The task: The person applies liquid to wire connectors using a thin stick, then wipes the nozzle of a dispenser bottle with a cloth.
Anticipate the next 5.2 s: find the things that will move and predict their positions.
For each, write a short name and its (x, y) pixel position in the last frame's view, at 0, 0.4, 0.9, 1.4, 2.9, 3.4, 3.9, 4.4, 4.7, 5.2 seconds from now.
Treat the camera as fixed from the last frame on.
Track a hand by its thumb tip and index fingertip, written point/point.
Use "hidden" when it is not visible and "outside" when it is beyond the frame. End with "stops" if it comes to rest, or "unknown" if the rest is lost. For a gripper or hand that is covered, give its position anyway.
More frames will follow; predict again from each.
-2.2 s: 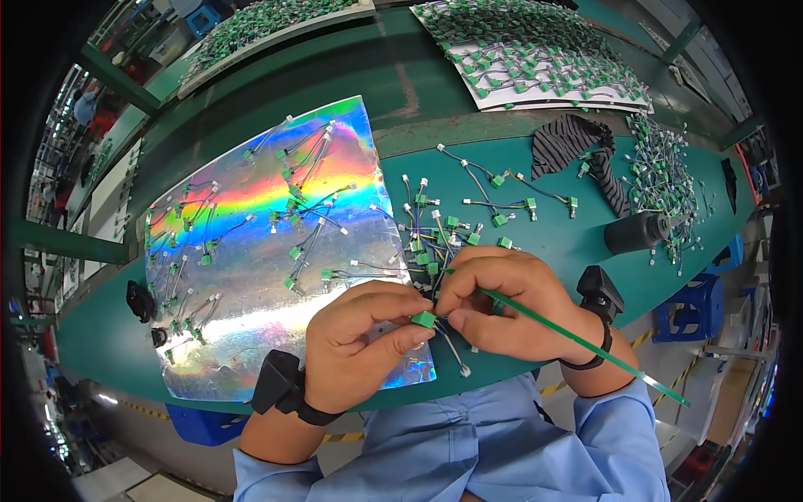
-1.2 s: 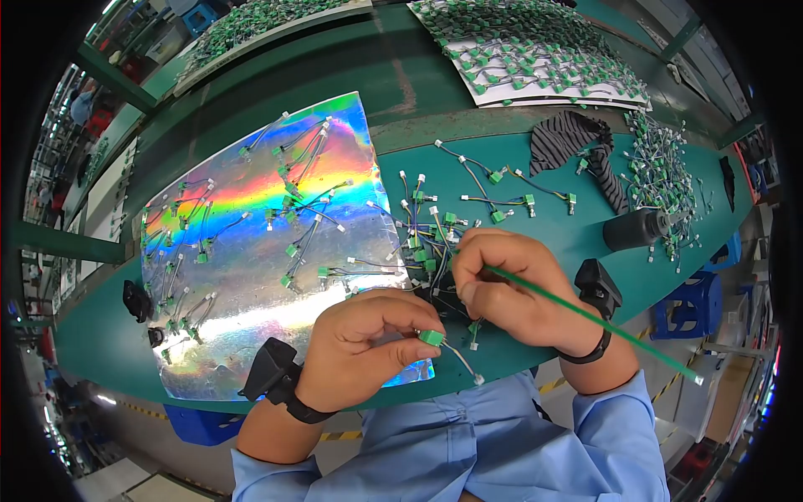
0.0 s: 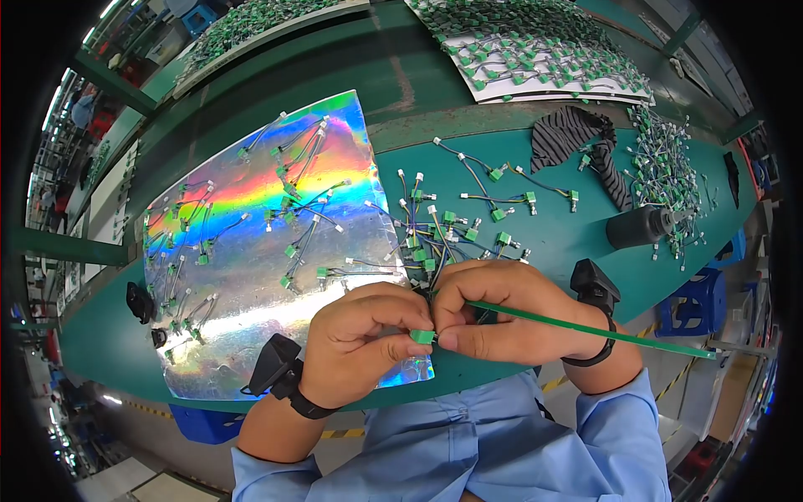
thin green stick: (592, 331) (584, 341) (561, 305) (630, 385) (558, 249) stops
green wire connector: (427, 338) (424, 324) (419, 301) (425, 308) (413, 278) (421, 277) hidden hidden hidden hidden
gray striped cloth: (576, 136) (576, 136) (576, 136) (576, 136) (563, 131) (608, 71) (725, 207) (652, 211) (640, 211) (657, 216)
left hand: (421, 352)/(425, 324) (420, 342)/(422, 311) (406, 315)/(406, 289) (416, 316)/(418, 294) (409, 291)/(406, 272) (411, 291)/(413, 276) (421, 302)/(424, 290) (540, 419)/(549, 407) (623, 374)/(626, 362) (634, 289)/(641, 234)
right hand: (446, 345)/(454, 338) (448, 333)/(456, 325) (454, 264)/(450, 250) (616, 311)/(598, 291) (592, 164)/(596, 158) unknown

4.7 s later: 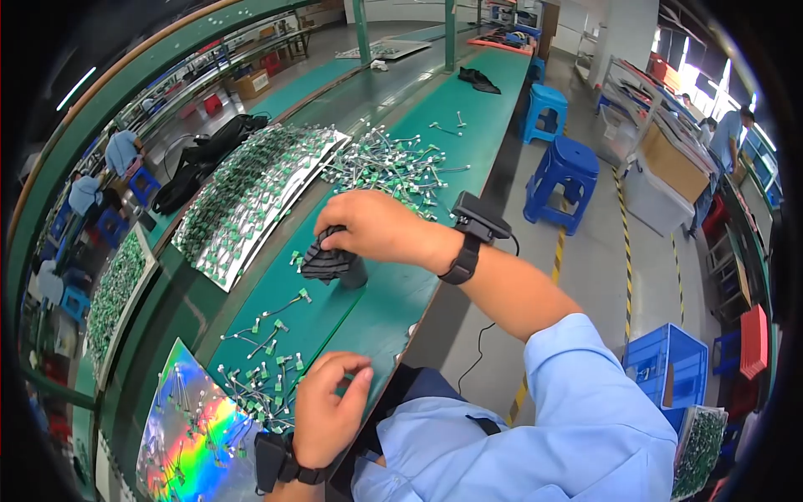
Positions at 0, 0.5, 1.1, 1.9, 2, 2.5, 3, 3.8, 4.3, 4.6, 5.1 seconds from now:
gray striped cloth: (327, 259) (306, 264) (321, 287) (298, 425) (297, 428) (290, 423) (303, 345) (309, 414) (288, 394) (305, 427) (305, 408)
dark dispenser bottle with white nozzle: (353, 272) (353, 272) (327, 410) (323, 462) (322, 464) (310, 452) (292, 443) (306, 434) (311, 438) (299, 447) (296, 438)
left hand: (368, 374)/(366, 364) (350, 312)/(311, 285) (357, 427)/(337, 389) (343, 480)/(334, 437) (340, 486)/(333, 444) (335, 455)/(306, 427) (305, 444)/(277, 416) (321, 444)/(299, 416) (320, 446)/(297, 420) (318, 453)/(299, 450) (308, 447)/(293, 416)
right hand: (328, 246)/(322, 233) (313, 255)/(310, 238) (320, 243)/(309, 239) (326, 435)/(294, 423) (323, 437)/(300, 424) (306, 425)/(325, 392) (302, 310)/(303, 331) (308, 413)/(318, 394) (319, 409)/(295, 392) (334, 407)/(318, 400) (295, 409)/(322, 418)

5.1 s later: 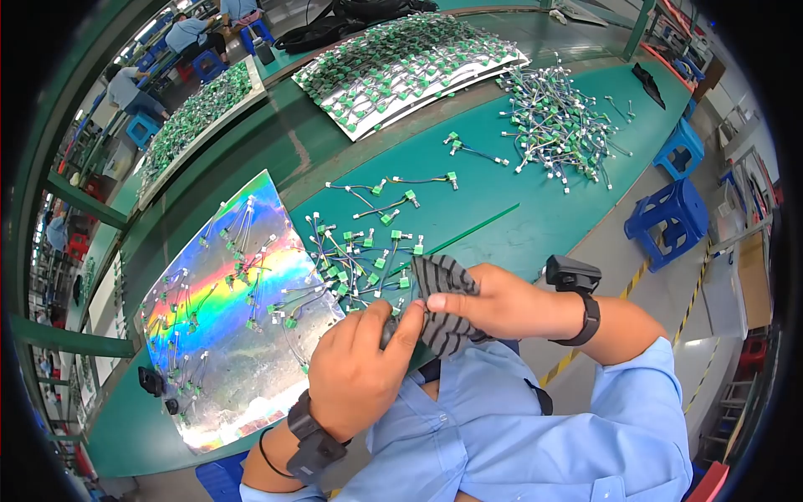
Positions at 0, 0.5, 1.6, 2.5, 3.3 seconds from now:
gray striped cloth: (444, 305) (425, 365) (433, 302) (448, 205) (448, 205)
dark dispenser bottle with white nozzle: (390, 334) (385, 386) (370, 332) (384, 354) (382, 356)
left hand: (399, 349)/(415, 308) (403, 409)/(409, 370) (385, 346)/(394, 310) (396, 361)/(394, 314) (392, 366)/(389, 318)
right hand: (427, 301)/(441, 322) (459, 358)/(462, 344) (450, 309)/(441, 289) (447, 306)/(436, 287) (445, 311)/(447, 304)

